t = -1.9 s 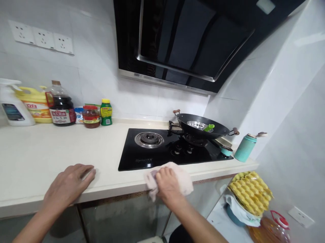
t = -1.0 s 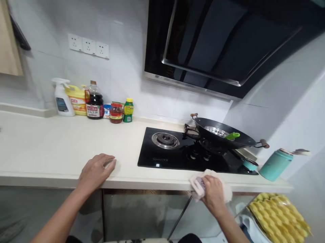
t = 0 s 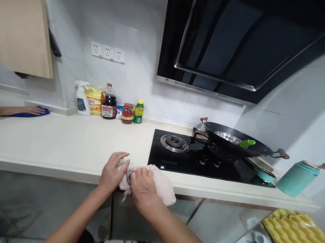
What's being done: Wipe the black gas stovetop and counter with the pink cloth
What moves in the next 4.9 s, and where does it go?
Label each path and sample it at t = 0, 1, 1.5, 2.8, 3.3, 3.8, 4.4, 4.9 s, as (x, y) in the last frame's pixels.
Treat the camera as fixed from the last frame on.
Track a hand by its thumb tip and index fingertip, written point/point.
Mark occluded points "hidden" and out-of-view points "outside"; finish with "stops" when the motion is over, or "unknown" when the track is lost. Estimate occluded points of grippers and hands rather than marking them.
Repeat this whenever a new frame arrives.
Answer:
pink cloth: (150, 184) (173, 188) (167, 188) (152, 187) (115, 184) (66, 178) (70, 152) (84, 158)
left hand: (129, 163)/(131, 157) (175, 190)/(178, 181) (169, 194)/(171, 183) (153, 189)/(158, 179) (115, 192)/(120, 176) (54, 179)/(74, 163) (64, 133)/(61, 121) (88, 151)/(90, 146)
right hand: (135, 179)/(135, 179) (193, 172)/(192, 168) (197, 170)/(193, 170) (192, 173)/(193, 170) stops

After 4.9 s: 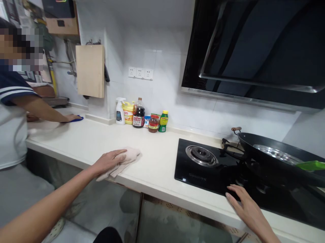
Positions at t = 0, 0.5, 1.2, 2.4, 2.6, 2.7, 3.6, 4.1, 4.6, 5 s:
pink cloth: (121, 162) (137, 150) (126, 161) (136, 152) (140, 145) (145, 141) (141, 136) (159, 141) (175, 139) (181, 148)
left hand: (125, 157)/(125, 151) (146, 150)/(142, 142) (132, 161)/(134, 150) (142, 150)/(139, 142) (147, 143)/(142, 137) (151, 138)/(146, 133) (147, 135)/(142, 130) (165, 140)/(164, 135) (180, 137)/(179, 134) (186, 148)/(187, 148)
right hand: (228, 196)/(227, 189) (228, 195)/(227, 189) (222, 188)/(220, 184) (209, 167)/(210, 166) (209, 167)/(209, 166) (211, 166)/(210, 162) (211, 171)/(208, 166) (210, 170)/(208, 165) (209, 168)/(208, 165) (209, 166)/(209, 166)

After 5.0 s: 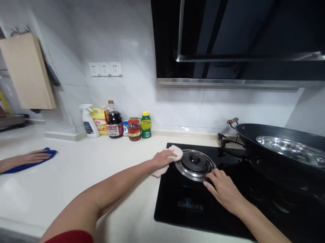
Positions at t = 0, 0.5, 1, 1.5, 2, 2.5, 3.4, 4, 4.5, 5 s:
pink cloth: (168, 159) (155, 214) (156, 157) (161, 155) (148, 225) outside outside outside (239, 240) (174, 186)
left hand: (173, 159)/(177, 157) (141, 241)/(155, 220) (164, 156)/(160, 148) (166, 152)/(163, 148) (157, 222)/(157, 198) outside outside (185, 207)/(190, 196) (156, 178)/(161, 171) (155, 167)/(159, 162)
right hand: (206, 183)/(206, 181) (207, 185)/(205, 180) (206, 185)/(205, 180) (207, 183)/(206, 181) (209, 184)/(207, 180) (246, 232)/(234, 219) outside outside (221, 242)/(219, 218) (160, 189)/(160, 172)

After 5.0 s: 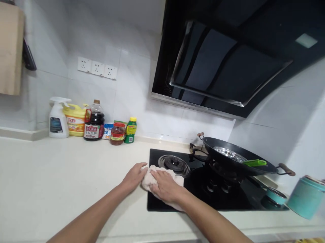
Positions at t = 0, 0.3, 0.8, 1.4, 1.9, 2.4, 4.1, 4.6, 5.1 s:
pink cloth: (162, 184) (155, 167) (157, 152) (184, 158) (196, 174) (180, 189) hidden (209, 169) (210, 176)
left hand: (147, 168)/(148, 164) (146, 166)/(147, 161) (148, 175)/(150, 171) (149, 174)/(149, 175) (150, 173)/(151, 175) (150, 173)/(150, 177) (149, 180)/(149, 179) stops
right hand: (151, 187)/(150, 173) (144, 166)/(142, 161) (154, 150)/(154, 148) (178, 156)/(179, 153) (188, 167)/(190, 167) (170, 193)/(169, 183) unknown

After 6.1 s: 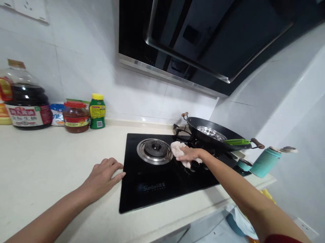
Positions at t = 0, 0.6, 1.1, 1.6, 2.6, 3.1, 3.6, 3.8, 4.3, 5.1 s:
pink cloth: (183, 153) (138, 185) (188, 182) (229, 177) (233, 177) (211, 188) (136, 223) outside (123, 230) (185, 191)
right hand: (176, 160)/(178, 148) (130, 204)/(130, 178) (194, 190)/(189, 184) (228, 173)/(225, 168) (229, 171)/(230, 165) (207, 190)/(208, 182) outside/(128, 223) outside (136, 203)/(136, 185) (205, 184)/(199, 180)

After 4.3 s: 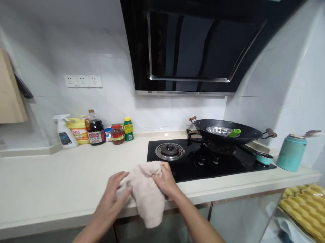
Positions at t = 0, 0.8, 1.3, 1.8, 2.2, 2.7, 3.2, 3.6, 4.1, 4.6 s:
pink cloth: (147, 191) (192, 176) (160, 166) (131, 188) (182, 195) (172, 194) (86, 210) (42, 220) (50, 215) (129, 205)
left hand: (129, 187)/(129, 174) (210, 181)/(195, 163) (168, 167)/(164, 156) (137, 185)/(136, 174) (200, 204)/(193, 183) (185, 199)/(183, 184) (100, 199)/(98, 190) (49, 216)/(48, 203) (49, 230)/(59, 210) (126, 219)/(135, 203)
right hand: (154, 177)/(153, 168) (208, 171)/(207, 170) (207, 172)/(207, 172) (207, 173)/(207, 172) (207, 173)/(208, 173) (209, 171)/(209, 172) (208, 173)/(208, 174) (207, 174)/(208, 174) (206, 174)/(207, 174) (218, 175)/(215, 173)

